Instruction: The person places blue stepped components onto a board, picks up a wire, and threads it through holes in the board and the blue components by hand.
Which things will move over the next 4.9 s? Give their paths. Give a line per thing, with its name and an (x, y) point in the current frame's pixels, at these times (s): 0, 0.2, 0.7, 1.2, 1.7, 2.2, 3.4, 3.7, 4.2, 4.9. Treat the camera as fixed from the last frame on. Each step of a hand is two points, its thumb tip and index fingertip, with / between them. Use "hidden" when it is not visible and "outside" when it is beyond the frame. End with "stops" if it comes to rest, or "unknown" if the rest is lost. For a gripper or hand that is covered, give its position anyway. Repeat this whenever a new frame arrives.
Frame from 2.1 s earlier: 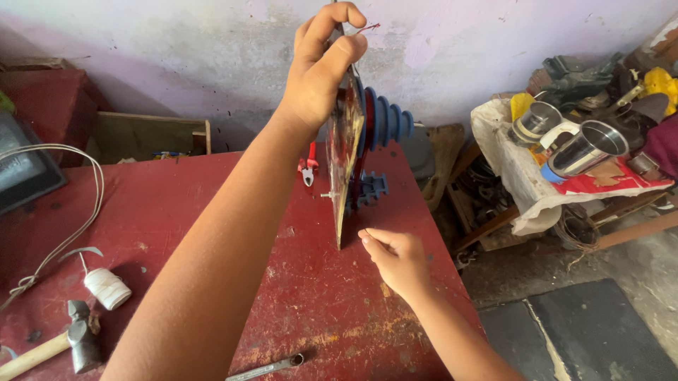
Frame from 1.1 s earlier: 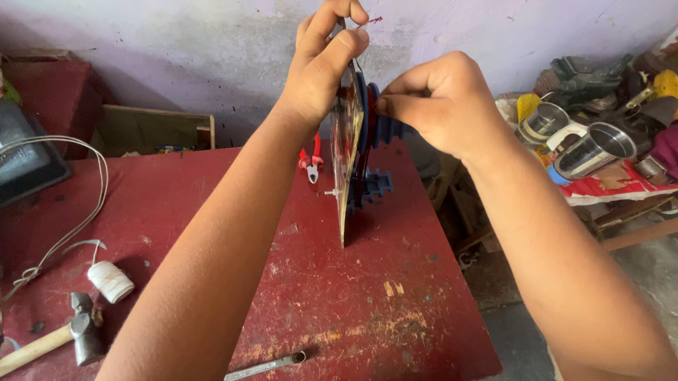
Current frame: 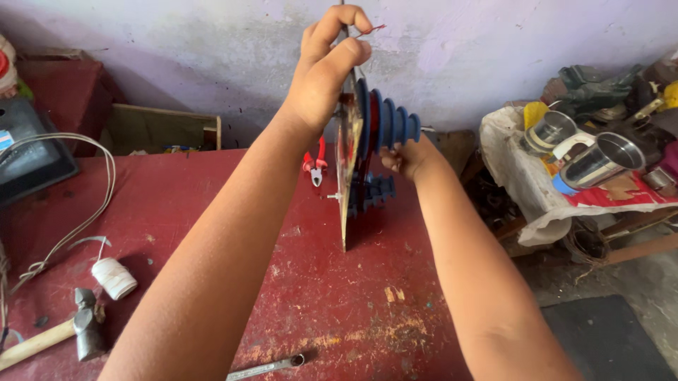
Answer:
board with blue stepped formers: (350, 144) (349, 140) (351, 142) (346, 142) (355, 146) (366, 144) (362, 143) stops
thin red copper wire: (374, 120) (371, 115) (372, 117) (365, 119) (378, 121) (391, 121) (387, 120) (383, 117) stops
left hand: (362, 53)/(365, 31) (355, 50)/(360, 29) (358, 50)/(362, 27) (347, 51)/(353, 30) (369, 49)/(374, 28) (387, 44)/(392, 27) (377, 45)/(383, 25) (366, 41)/(373, 23) (371, 46)/(376, 30) (368, 45)/(376, 29)
right hand: (386, 136)/(382, 135) (384, 149)/(384, 150) (382, 173)/(374, 171) (380, 185)/(373, 187) (369, 220)/(368, 220) (373, 244)/(368, 234) (402, 92)/(400, 91) (387, 80)/(383, 75) (392, 101)/(382, 102) (391, 172)/(379, 171)

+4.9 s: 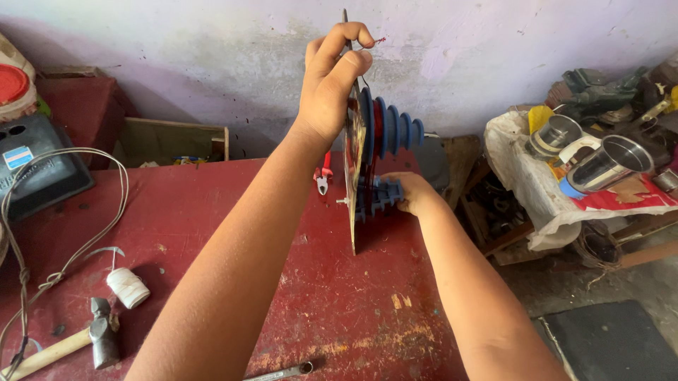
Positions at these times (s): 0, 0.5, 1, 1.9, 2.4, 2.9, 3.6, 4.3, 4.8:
left hand: (360, 60)/(368, 44) (360, 57)/(368, 42) (362, 55)/(369, 42) (373, 57)/(379, 41) stops
right hand: (392, 179)/(379, 178) (389, 185)/(379, 188) (388, 208)/(383, 206) (375, 230)/(374, 231) (378, 224)/(386, 236) (392, 204)/(394, 207) (403, 99)/(401, 101) (383, 91)/(383, 88) (393, 114)/(382, 118)

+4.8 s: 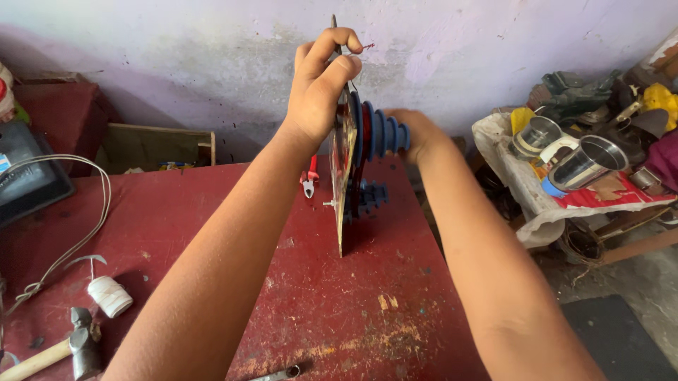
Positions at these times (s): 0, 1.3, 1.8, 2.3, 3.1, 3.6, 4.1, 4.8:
left hand: (354, 66)/(359, 48) (339, 62)/(345, 47) (347, 60)/(351, 47) (353, 62)/(358, 51) (367, 69)/(371, 55) (362, 66)/(365, 51) (347, 71)/(354, 53) (337, 66)/(345, 51)
right hand: (377, 117)/(367, 121) (370, 186)/(363, 192) (363, 231)/(357, 228) (374, 254)/(362, 238) (393, 119)/(390, 124) (372, 91)/(380, 87) (384, 162)/(376, 165) (374, 198)/(365, 200)

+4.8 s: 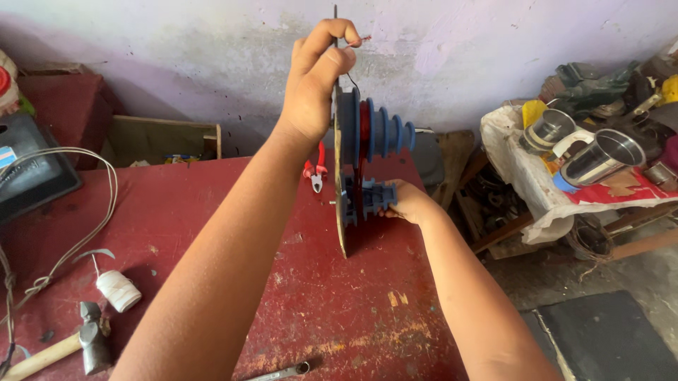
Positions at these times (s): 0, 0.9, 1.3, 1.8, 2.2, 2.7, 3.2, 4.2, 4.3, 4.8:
board with blue stepped formers: (343, 151) (356, 150) (373, 155) (367, 153) (363, 152) (345, 147) (364, 143) (349, 145) stops
thin red copper wire: (364, 128) (375, 128) (399, 136) (395, 134) (387, 131) (362, 125) (383, 120) (369, 121) stops
left hand: (348, 57)/(355, 42) (359, 54)/(365, 46) (404, 62)/(409, 53) (397, 63)/(402, 53) (388, 61)/(395, 52) (345, 51)/(357, 42) (377, 49)/(387, 41) (363, 50)/(369, 13) (361, 47)/(369, 13) (357, 48)/(365, 17)
right hand: (380, 194)/(371, 196) (381, 254)/(373, 244) (385, 233)/(376, 230) (429, 169)/(421, 175) (392, 104)/(389, 104) (375, 81)/(371, 85) (393, 88)/(381, 91) (389, 111)/(384, 117) (386, 129)/(388, 133) (377, 166)/(376, 172)

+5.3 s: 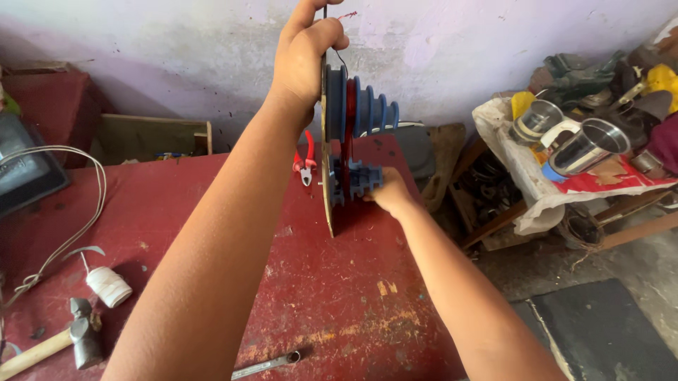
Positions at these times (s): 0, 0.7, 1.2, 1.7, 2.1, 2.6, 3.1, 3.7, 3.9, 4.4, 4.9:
left hand: (334, 39)/(341, 6) (335, 36)/(343, 6) (341, 36)/(347, 4) (342, 37)/(348, 6) (344, 35)/(350, 3) (344, 32)/(351, 2) (348, 31)/(354, 1) (346, 33)/(354, 5) (343, 36)/(351, 9) (342, 35)/(350, 8) (332, 37)/(340, 8)
right hand: (366, 185)/(359, 179) (368, 195)/(363, 187) (360, 200)/(356, 203) (357, 213)/(351, 209) (356, 229)/(350, 223) (381, 223)/(379, 228) (383, 93)/(379, 98) (370, 76)/(367, 77) (377, 98)/(369, 104) (381, 169)/(368, 168) (371, 196)/(371, 189)

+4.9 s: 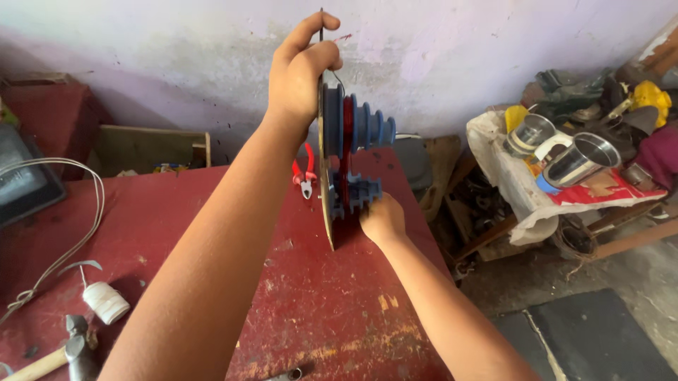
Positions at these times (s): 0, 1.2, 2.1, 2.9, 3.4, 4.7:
board with blue stepped formers: (327, 146) (337, 147) (343, 144) (343, 143) (339, 143) (337, 145)
thin red copper wire: (347, 124) (358, 124) (362, 123) (366, 122) (362, 122) (359, 122)
left hand: (332, 53)/(339, 26) (345, 58)/(352, 30) (342, 53)/(346, 30) (355, 53)/(364, 23) (352, 52)/(362, 24) (344, 55)/(355, 25)
right hand: (367, 206)/(367, 199) (353, 250)/(348, 237) (404, 138)/(400, 144) (398, 94)/(390, 102) (377, 54)/(374, 56) (373, 183)/(364, 181)

